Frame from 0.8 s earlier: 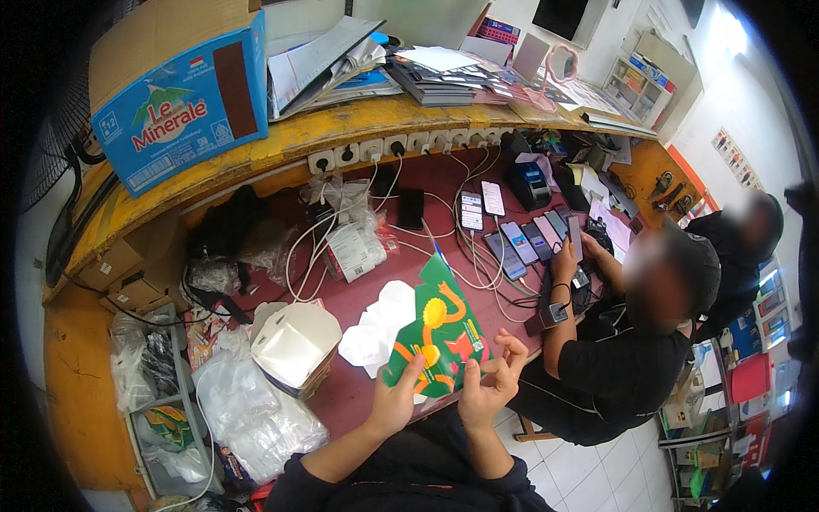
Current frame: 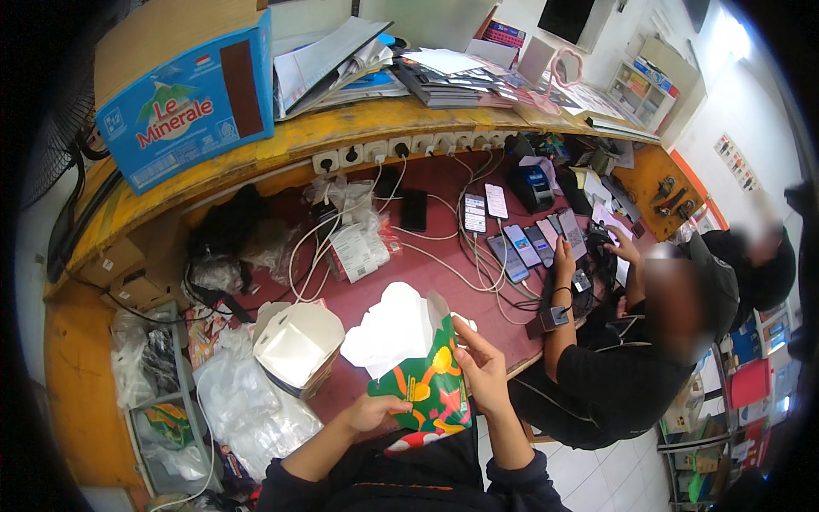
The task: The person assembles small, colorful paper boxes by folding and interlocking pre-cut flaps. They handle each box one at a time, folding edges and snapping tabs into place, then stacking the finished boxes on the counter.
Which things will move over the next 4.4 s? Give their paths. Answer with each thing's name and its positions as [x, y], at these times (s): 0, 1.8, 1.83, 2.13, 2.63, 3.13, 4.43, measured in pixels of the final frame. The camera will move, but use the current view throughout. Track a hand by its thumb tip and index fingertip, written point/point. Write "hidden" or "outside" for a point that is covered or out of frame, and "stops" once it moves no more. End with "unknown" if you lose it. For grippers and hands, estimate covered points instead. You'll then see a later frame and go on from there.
colorful paper box: [426, 378] [439, 406] [439, 409] [428, 408] [432, 387] [434, 369] [426, 423]
left hand: [406, 404]/[424, 387] [434, 418]/[444, 398] [433, 421]/[444, 405] [426, 407]/[435, 389] [402, 359]/[419, 361] [414, 375]/[423, 363] [402, 413]/[427, 398]
right hand: [450, 357]/[449, 322] [448, 391]/[446, 363] [445, 394]/[441, 365] [436, 394]/[440, 352] [464, 376]/[464, 371] [465, 376]/[475, 385] [459, 406]/[445, 407]

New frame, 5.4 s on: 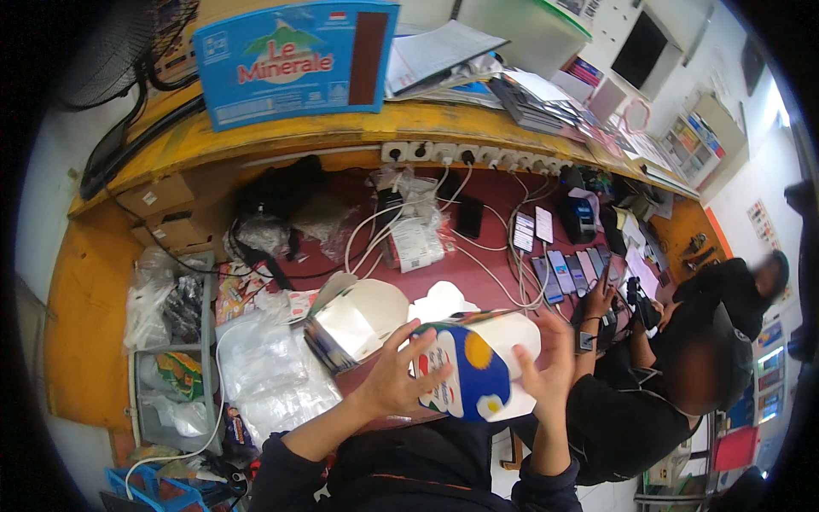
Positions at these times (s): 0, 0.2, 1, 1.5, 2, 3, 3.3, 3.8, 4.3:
colorful paper box: [476, 366] [470, 375] [359, 312] stops
colorful paper box: [443, 305] [443, 305] [443, 305] [447, 335] [503, 344] [487, 348] [479, 334] [474, 397] [473, 425]
left hand: [445, 395]/[458, 371] [423, 389]/[449, 403] [333, 294]/[337, 265] [463, 385]/[458, 352] [468, 369]/[473, 363] [469, 365]/[481, 356] [453, 389]/[488, 363] [456, 388]/[472, 387] [453, 404]/[470, 400]
right hand: [521, 340]/[536, 322] [472, 377]/[465, 347] [350, 344]/[334, 312] [504, 369]/[502, 355] [484, 367]/[497, 340] [508, 374]/[509, 386] [490, 390]/[519, 346] [508, 378]/[508, 363] [511, 416]/[506, 413]

